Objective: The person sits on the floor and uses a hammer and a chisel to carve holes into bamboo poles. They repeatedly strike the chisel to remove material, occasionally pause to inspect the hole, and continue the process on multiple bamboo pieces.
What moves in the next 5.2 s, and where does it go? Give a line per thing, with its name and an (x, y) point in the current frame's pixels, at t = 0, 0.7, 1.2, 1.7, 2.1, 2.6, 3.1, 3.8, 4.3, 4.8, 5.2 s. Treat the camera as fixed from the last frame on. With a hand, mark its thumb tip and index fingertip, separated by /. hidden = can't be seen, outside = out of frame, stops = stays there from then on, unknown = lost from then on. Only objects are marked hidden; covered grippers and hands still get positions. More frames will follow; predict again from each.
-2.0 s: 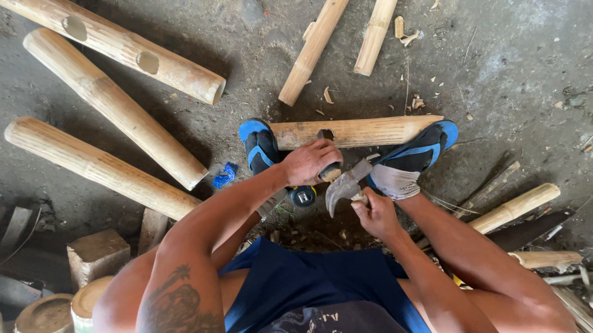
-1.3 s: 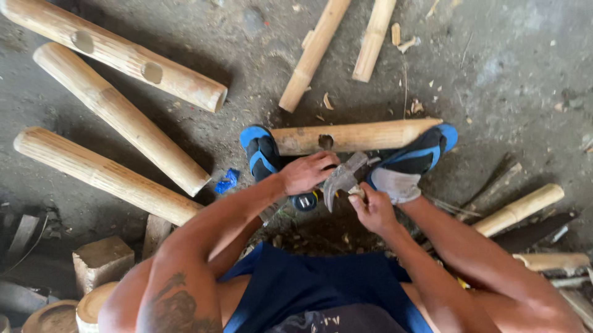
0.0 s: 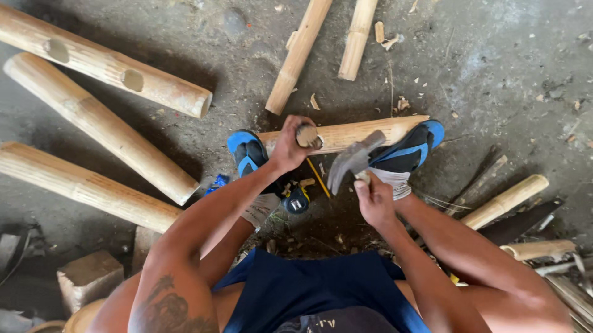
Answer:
claw hammer with wooden handle: (360, 172) (374, 177) (356, 201) (345, 223) (347, 201) (350, 205) (349, 186) (361, 199) (356, 203) (339, 172) (339, 204)
chisel with dark wrapped handle: (308, 138) (306, 118) (324, 178) (328, 169) (328, 167) (329, 167) (325, 167) (338, 165) (332, 163) (318, 160) (318, 172)
left hand: (317, 152)/(315, 131) (322, 132)/(315, 108) (320, 177)/(338, 176) (318, 182)/(340, 169) (324, 178)/(339, 172) (325, 177)/(344, 165) (324, 170)/(342, 159) (333, 180)/(358, 163) (331, 174)/(352, 165) (325, 168)/(337, 148) (313, 179)/(327, 163)
right hand: (357, 183)/(358, 182) (369, 183)/(368, 190) (353, 210)/(364, 209) (341, 220)/(350, 217) (344, 205)/(354, 201) (345, 210)/(354, 210) (347, 191)/(354, 189) (357, 208)/(362, 204) (350, 206)/(356, 200) (339, 185)/(345, 184) (338, 213)/(347, 202)

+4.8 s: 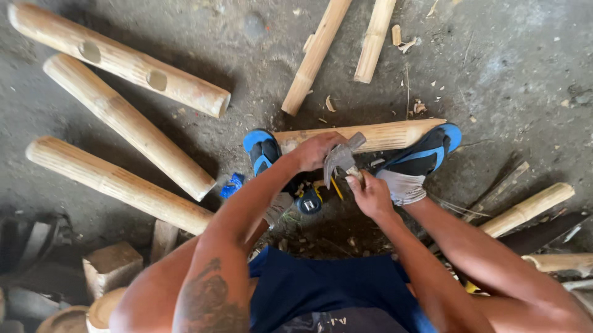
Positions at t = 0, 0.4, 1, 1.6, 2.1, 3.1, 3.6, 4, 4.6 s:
claw hammer with wooden handle: (350, 168) (349, 200) (352, 201) (342, 187) (356, 174) (368, 146) (409, 173) (438, 184) (478, 193)
chisel with dark wrapped handle: (329, 155) (328, 167) (327, 157) (327, 152) (322, 139) (253, 86) stops
thin bamboo tube: (317, 53) (317, 53) (317, 53) (317, 53) (317, 53) (332, 26) (325, 54) (332, 121) (366, 129)
left hand: (336, 164)/(348, 144) (323, 175)/(338, 158) (316, 175)/(337, 156) (319, 170)/(333, 159) (331, 148)/(331, 124) (317, 88)/(305, 64) (348, 59)/(325, 34) (351, 125)/(334, 98) (372, 139)/(354, 112)
right hand: (349, 181)/(355, 181) (348, 210)/(357, 198) (344, 208)/(357, 202) (332, 202)/(346, 202) (353, 178)/(356, 175) (357, 153)/(361, 160) (396, 174)/(397, 179) (419, 184)/(422, 183) (458, 198)/(483, 190)

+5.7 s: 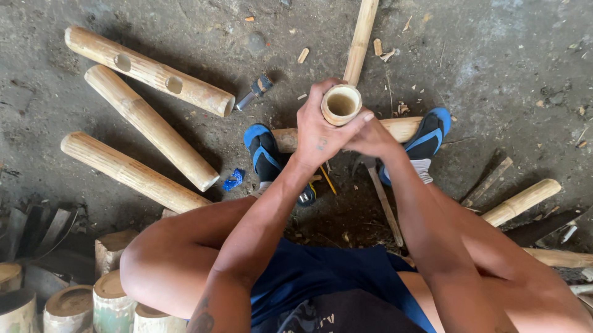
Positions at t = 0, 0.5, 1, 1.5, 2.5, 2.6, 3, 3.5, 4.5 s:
claw hammer with wooden handle: (379, 189) (379, 189) (379, 189) (374, 184) (364, 174) (367, 174) (366, 181) (372, 165) (334, 101)
chisel with dark wrapped handle: (255, 92) (255, 92) (255, 92) (255, 92) (297, 88) (313, 97) (317, 109) (318, 114) (313, 125)
thin bamboo tube: (340, 109) (343, 118) (316, 112) (297, 38) (295, 61) stops
left hand: (368, 115)/(338, 84) (354, 137)/(359, 105) (333, 134)/(339, 98) (326, 31)/outside (312, 103)/(294, 77) (321, 109)/(314, 91) (329, 116)/(323, 100) (329, 123)/(326, 109) (324, 135)/(322, 121)
right hand: (337, 138)/(339, 116) (318, 130)/(326, 114) (298, 121)/(313, 102) (318, 139)/(341, 107) (363, 183)/(375, 168) (364, 192)/(377, 174) (363, 196)/(374, 182) (365, 174)/(370, 169) (341, 134)/(347, 120)

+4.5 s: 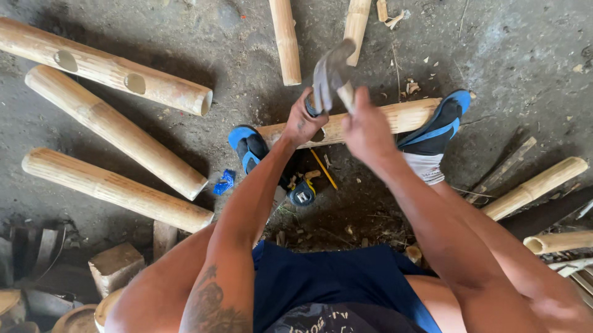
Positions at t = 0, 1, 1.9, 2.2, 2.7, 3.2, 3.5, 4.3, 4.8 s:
claw hammer with wooden handle: (344, 91) (329, 104) (351, 111) (348, 105) (316, 110) (351, 110) (324, 106) (364, 143) (374, 175)
chisel with dark wrapped handle: (313, 109) (309, 113) (307, 107) (301, 110) (307, 121) (293, 122) (297, 121) (305, 103) (313, 83)
left hand: (326, 117)/(321, 100) (320, 119)/(310, 92) (324, 108)/(313, 95) (317, 109)/(306, 101) (323, 123)/(322, 116) (298, 110)/(288, 107) (308, 112)/(296, 109) (318, 91)/(297, 90) (327, 107)/(348, 90)
right hand: (348, 121)/(356, 103) (342, 124)/(347, 108) (358, 133)/(365, 119) (355, 128)/(361, 113) (335, 129)/(336, 115) (360, 131)/(366, 116) (339, 125)/(340, 111) (368, 163)/(377, 148) (341, 172)/(349, 170)

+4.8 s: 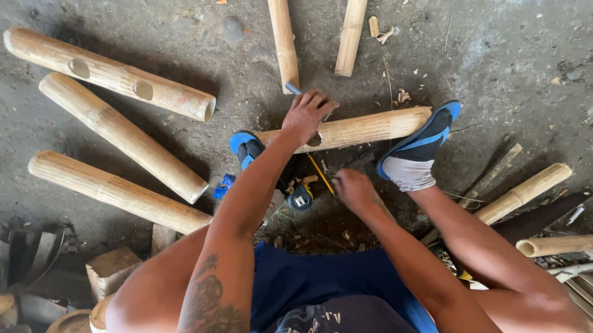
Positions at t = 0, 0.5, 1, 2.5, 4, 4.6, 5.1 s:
claw hammer with wooden handle: (365, 185) (373, 200) stops
chisel with dark wrapped handle: (304, 97) (319, 77) (317, 86) stops
thick bamboo pole with one hole: (345, 132) (345, 132) (338, 132) (311, 136) (305, 140) stops
thin bamboo tube: (351, 35) (351, 35) (351, 35) (351, 35) (394, 115) (393, 122) (378, 122)
yellow pencil: (321, 174) (317, 173) (396, 158) (360, 87) (356, 152) (351, 153) (351, 157)
left hand: (317, 120)/(337, 103) (327, 116)/(340, 103) (325, 148)/(338, 116) (297, 154)/(306, 117) (426, 155)/(426, 88) (415, 167)/(423, 107) (403, 164)/(406, 102)
right hand: (333, 181)/(340, 180) (324, 187)/(329, 178) (381, 161)/(383, 157) (348, 79)/(363, 69) (345, 136)/(348, 117) (342, 135)/(347, 116) (346, 134)/(351, 120)

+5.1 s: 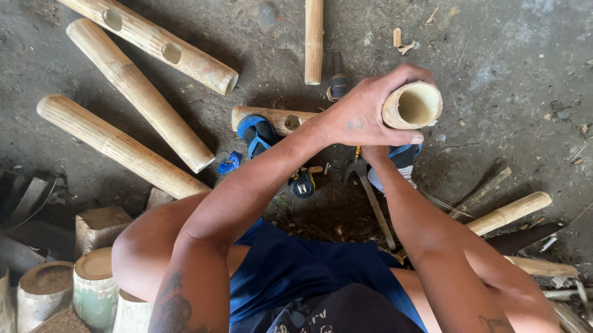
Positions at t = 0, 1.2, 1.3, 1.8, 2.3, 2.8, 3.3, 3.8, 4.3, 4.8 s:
thin bamboo tube: (397, 112) (391, 112) (390, 114) (387, 115) (388, 116) (389, 112) (400, 94) (395, 75) (362, 57) (385, 37)
yellow pencil: (358, 152) (344, 169) (341, 165) (375, 154) (359, 159) (353, 131) (347, 102) (342, 74) (385, 99) (399, 74)
left hand: (421, 141)/(434, 84) (416, 136)/(421, 85) (415, 137)/(422, 85) (414, 137)/(420, 88) (410, 133)/(420, 86) (414, 128)/(420, 76) (420, 108)/(419, 50) (419, 84)/(413, 34) (408, 39)/outside (378, 62)/(372, 47)
right hand: (356, 129)/(363, 117) (340, 163)/(342, 148) (337, 157)/(339, 143) (365, 141)/(367, 131) (348, 148)/(351, 136) (369, 133)/(374, 122) (382, 101)/(386, 91) (363, 88)/(361, 84) (365, 106)/(363, 112) (374, 91)/(390, 82)

